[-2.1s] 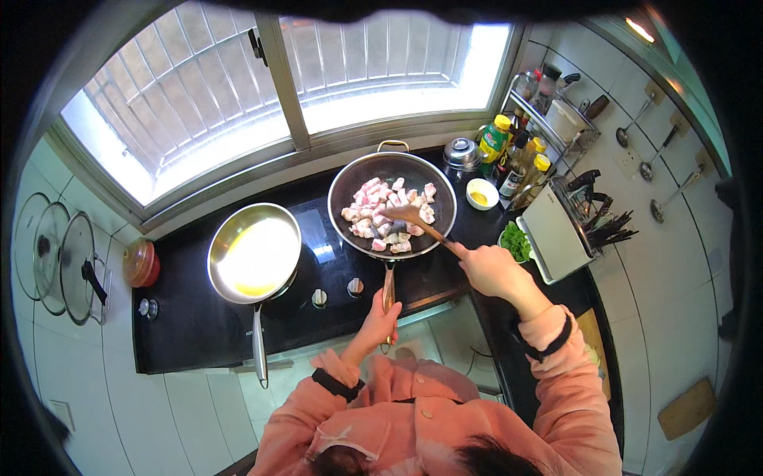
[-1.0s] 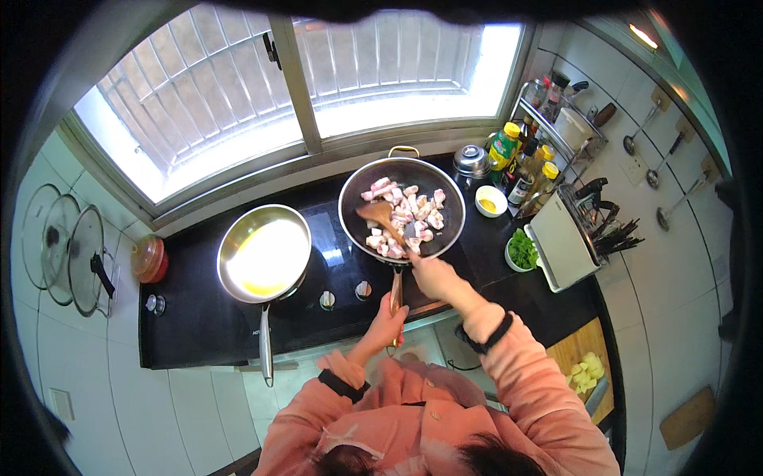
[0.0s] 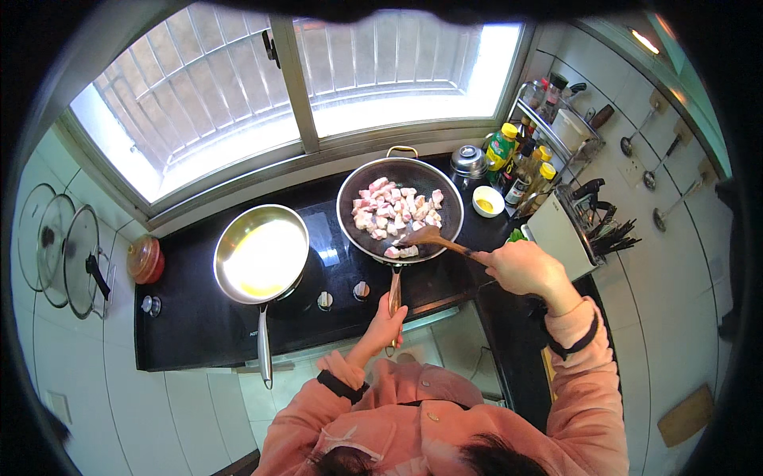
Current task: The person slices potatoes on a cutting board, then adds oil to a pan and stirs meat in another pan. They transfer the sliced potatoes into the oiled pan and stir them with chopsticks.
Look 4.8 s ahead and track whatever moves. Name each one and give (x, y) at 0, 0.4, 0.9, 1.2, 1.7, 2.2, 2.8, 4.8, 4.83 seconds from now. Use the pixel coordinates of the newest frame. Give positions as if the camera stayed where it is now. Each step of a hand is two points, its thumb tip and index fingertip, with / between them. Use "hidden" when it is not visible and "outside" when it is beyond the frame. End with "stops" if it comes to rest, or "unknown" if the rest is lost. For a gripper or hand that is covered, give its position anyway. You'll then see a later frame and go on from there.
wooden spatula: (448, 244) (446, 231) (443, 246) (441, 220) (418, 216) (409, 228) (422, 232) (428, 251) (429, 250)
right hand: (488, 273)/(472, 260) (483, 267)/(475, 255) (473, 293)/(469, 272) (472, 264)/(463, 243) (443, 254)/(438, 234) (446, 265)/(434, 243) (448, 275)/(441, 253) (467, 293)/(450, 270) (471, 293)/(455, 270)

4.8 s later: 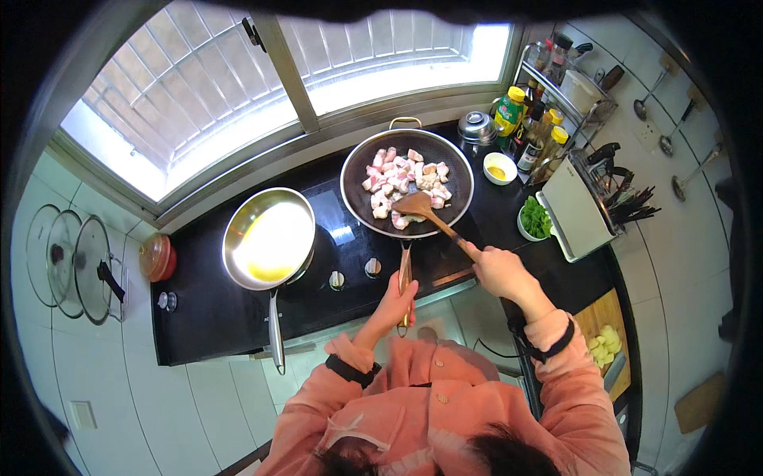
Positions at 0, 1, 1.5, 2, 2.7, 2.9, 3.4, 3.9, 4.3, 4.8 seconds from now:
wooden spatula: (438, 223) (441, 206) (441, 205) (446, 200) (448, 198) (431, 190) (443, 205) (429, 193) (430, 210) (445, 202)
left hand: (413, 283)/(408, 274) (369, 270)/(373, 267) (370, 272)/(372, 263) (392, 275)/(388, 266) (423, 292)/(403, 265) (416, 282)/(405, 267) (374, 271)/(375, 266) (368, 271)/(372, 266) stops
right hand: (484, 266)/(467, 242) (465, 256)/(462, 235) (462, 247)/(455, 222) (471, 242)/(467, 224) (482, 238)/(471, 214) (459, 227)/(451, 208) (491, 247)/(474, 225) (456, 244)/(449, 220) (464, 256)/(454, 232) (461, 254)/(459, 231)

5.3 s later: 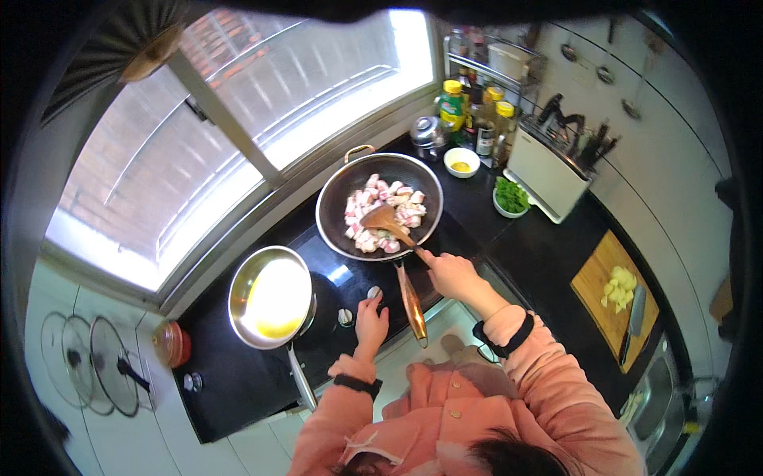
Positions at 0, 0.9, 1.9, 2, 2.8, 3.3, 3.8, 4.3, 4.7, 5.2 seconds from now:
wooden spatula: (399, 233) (413, 258) stops
steel cleaver: (635, 313) (643, 309) (650, 288) (649, 286) (643, 282) (645, 295) (648, 268) (399, 395) (269, 343) (265, 312)
yellow potato chunks: (621, 287) (621, 287) (625, 282) (624, 281) (624, 275) (639, 285) (644, 240) (364, 268) (286, 297) (281, 305)
left hand: (384, 310)/(379, 295) (548, 320)/(552, 296) (625, 300)/(630, 274) (627, 298)/(630, 274) (629, 293)/(632, 269) (642, 301)/(646, 281) (651, 259)/(651, 232) (384, 262)/(353, 249) (301, 288)/(285, 287) (249, 307)/(239, 300)
right hand: (434, 273)/(422, 253) (614, 340)/(627, 338) (629, 323)/(624, 332) (628, 321)/(623, 330) (623, 315)/(617, 325) (632, 324)/(625, 331) (643, 293)/(635, 303) (411, 297)/(415, 314) (316, 311)/(326, 324) (332, 294)/(347, 297)

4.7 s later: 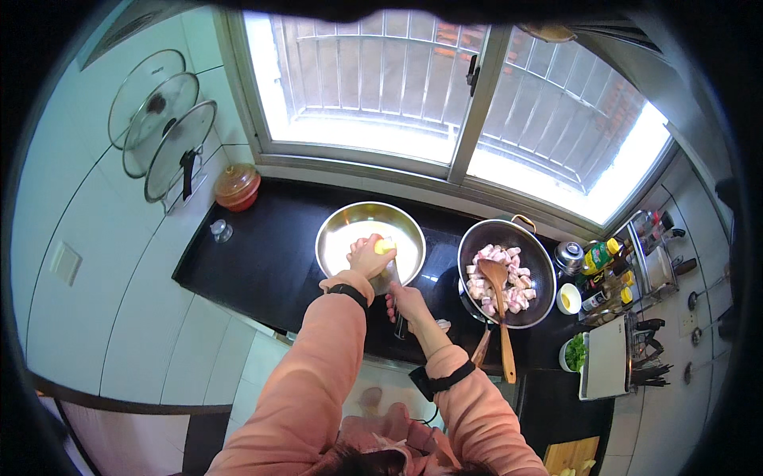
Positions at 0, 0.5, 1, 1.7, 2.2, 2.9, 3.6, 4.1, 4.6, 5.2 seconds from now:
steel cleaver: (387, 274) (422, 254) (489, 277) (585, 465) outside outside outside (603, 413) (408, 257) (580, 330)
yellow potato chunks: (379, 246) (360, 243) stops
yellow potato chunks: (577, 470) (577, 470) (577, 470) (577, 470) (577, 470) (570, 473) outside (601, 385) (393, 236) (381, 240)
left hand: (396, 252)/(381, 239) (344, 221)/(339, 208) (345, 311)/(342, 302) (347, 244)/(350, 233) (533, 460)/(552, 449) outside/(573, 467) outside (593, 393)/(602, 374) (404, 238)/(392, 229) (325, 230)/(320, 221)
right hand: (393, 281)/(388, 298) (425, 284)/(429, 296) (503, 329)/(492, 339) outside outside outside outside (567, 434)/(556, 441) (405, 269)/(397, 283) (561, 385)/(554, 386)

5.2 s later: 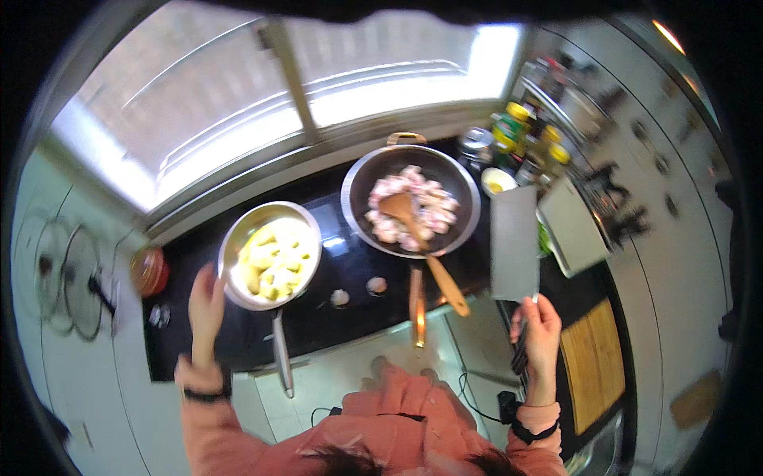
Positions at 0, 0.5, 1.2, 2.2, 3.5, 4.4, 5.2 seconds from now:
stainless steel frying pan: (269, 255) (267, 256) (274, 273) (268, 260) stops
steel cleaver: (515, 244) (603, 357) (598, 353) (613, 360) (613, 360) (613, 360) hidden
pair of dark chopsticks: hidden hidden hidden hidden (654, 233) (607, 338) (270, 310)
left hand: (227, 280)/(220, 273) (303, 337)/(312, 349) (311, 344)/(318, 354) (297, 375)/(309, 372) (327, 412)/(326, 410) (474, 387)/(472, 370) (282, 405)/(300, 395)
right hand: (526, 303)/(519, 306) (590, 375)/(595, 371) (584, 372)/(593, 362) (569, 320)/(574, 321) (678, 221)/(675, 218) (623, 328)/(619, 334) (280, 325)/(289, 319)

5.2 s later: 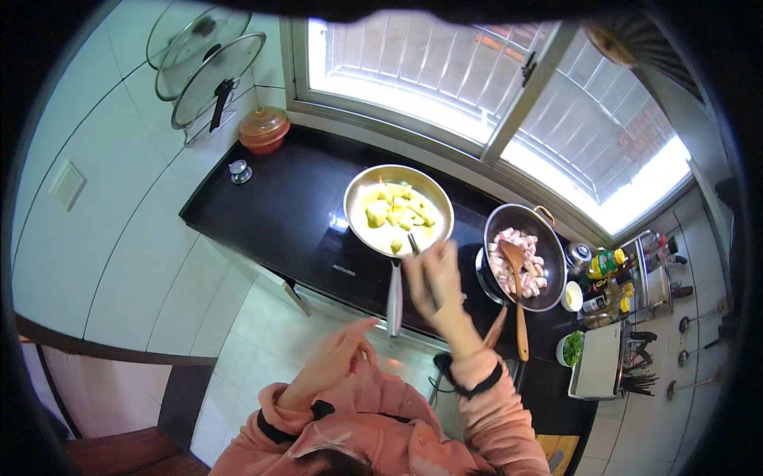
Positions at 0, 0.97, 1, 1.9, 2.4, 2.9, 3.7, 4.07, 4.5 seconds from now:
pair of dark chopsticks: (414, 245) (397, 220) (399, 223) (431, 219) (451, 241) (408, 212) (429, 209) (407, 197) (405, 202)
left hand: (359, 328)/(376, 331) (295, 292)/(304, 290) (297, 293)/(306, 291) (292, 298)/(302, 295) (299, 297)/(309, 294) (293, 302)/(300, 299) (289, 301)/(298, 298) unknown
right hand: (412, 262)/(421, 264) (393, 221)/(394, 220) (394, 219)/(394, 219) (441, 209)/(435, 214) (456, 230)/(453, 235) (402, 204)/(405, 208) (428, 197)/(428, 203) (402, 189)/(403, 192) (399, 198)/(401, 200)

